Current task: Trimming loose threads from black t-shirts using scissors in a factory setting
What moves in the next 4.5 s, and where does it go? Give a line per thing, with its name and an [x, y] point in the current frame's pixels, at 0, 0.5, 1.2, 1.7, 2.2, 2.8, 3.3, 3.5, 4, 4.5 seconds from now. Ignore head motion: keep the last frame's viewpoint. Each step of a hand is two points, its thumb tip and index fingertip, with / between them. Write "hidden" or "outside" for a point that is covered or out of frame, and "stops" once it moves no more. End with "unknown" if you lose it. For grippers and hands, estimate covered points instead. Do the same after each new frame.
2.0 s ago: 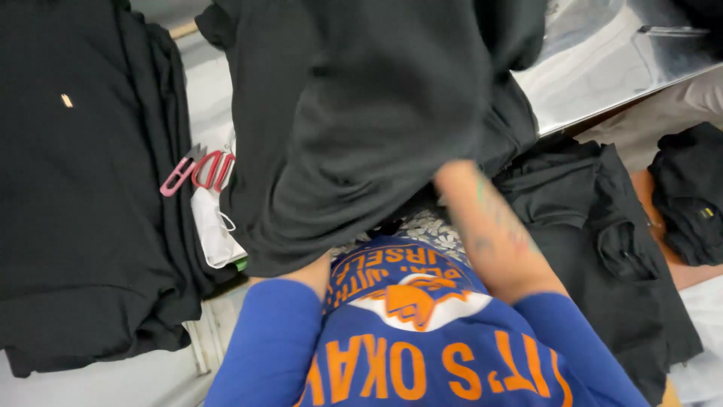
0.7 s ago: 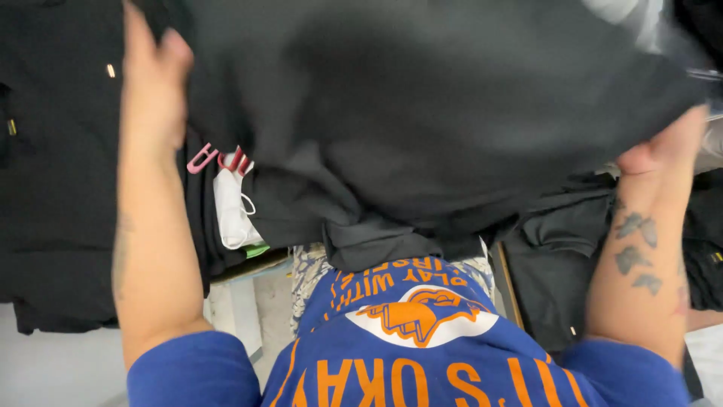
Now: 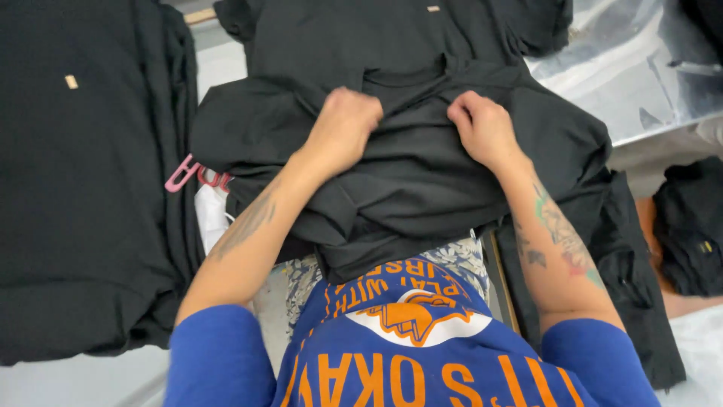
black t-shirt: [401, 158] [414, 165] [443, 181] [443, 167] [424, 172] [423, 183] [398, 169] [394, 169] [403, 168] [409, 162]
pink thread snips: [183, 172] [183, 172] [183, 172] [183, 172] [183, 172] [183, 172] [183, 172] [187, 167] [190, 136] [328, 177]
left hand: [375, 124]/[372, 131] [477, 197]/[447, 183] [493, 62]/[484, 72] [447, 87]/[457, 68] [400, 130]/[413, 133] [350, 119]/[352, 116] [275, 159]/[276, 155] [175, 171]/[176, 162] [188, 151]/[190, 138] [324, 186]/[324, 160]

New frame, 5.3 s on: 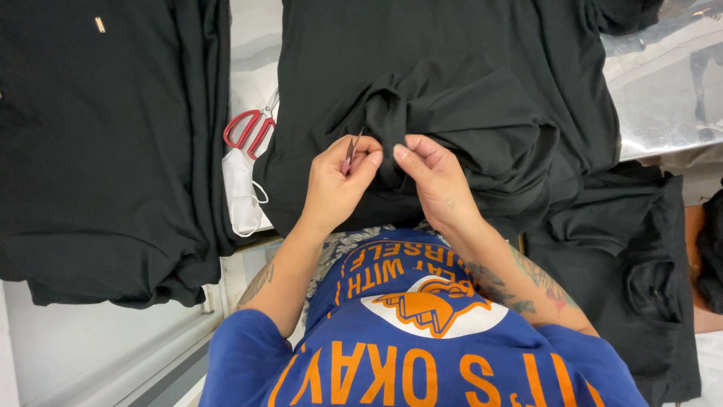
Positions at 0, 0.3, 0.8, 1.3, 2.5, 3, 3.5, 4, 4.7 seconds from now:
pink thread snips: [350, 154] [351, 150] [360, 149] [352, 151] [360, 132] [362, 132] [365, 132] [366, 131] [338, 142]
left hand: [380, 156]/[380, 151] [380, 153]/[381, 141] [376, 144]/[379, 141] [373, 139]/[378, 129] [364, 140]/[362, 112] [364, 140]/[365, 112] [367, 140]/[368, 110] [367, 141]/[369, 112] [357, 139]/[350, 119]
right hand: [394, 148]/[393, 145] [385, 152]/[387, 149] [387, 151]/[380, 146] [386, 134]/[383, 132] [385, 118]/[380, 121] [385, 118]/[380, 121] [385, 122]/[382, 126] stops

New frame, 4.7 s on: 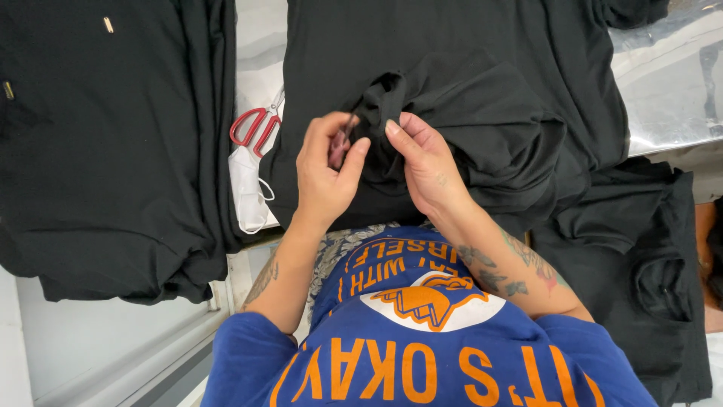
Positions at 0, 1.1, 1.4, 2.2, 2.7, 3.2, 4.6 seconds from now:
pink thread snips: [342, 139] [345, 146] [367, 150] [363, 148] [349, 130] [369, 131] [348, 154]
left hand: [361, 136]/[354, 115] [357, 135]/[362, 130] [352, 144]/[360, 139] [360, 138]/[364, 137] [370, 136]/[361, 107] [369, 139]/[375, 112] [365, 139]/[367, 133]
right hand: [386, 122]/[382, 124] [373, 130]/[370, 131] [375, 135]/[375, 134] [374, 129]/[373, 130] [389, 115]/[384, 120] [388, 117]/[384, 123] [381, 124]/[381, 130]

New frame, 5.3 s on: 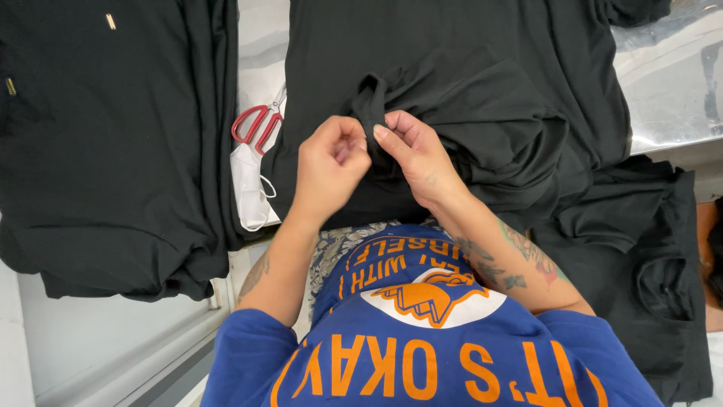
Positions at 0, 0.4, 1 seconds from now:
pink thread snips: [343, 148] [291, 129] [364, 134]
left hand: [359, 145]/[360, 141] [327, 128]/[327, 121] [367, 141]/[368, 117]

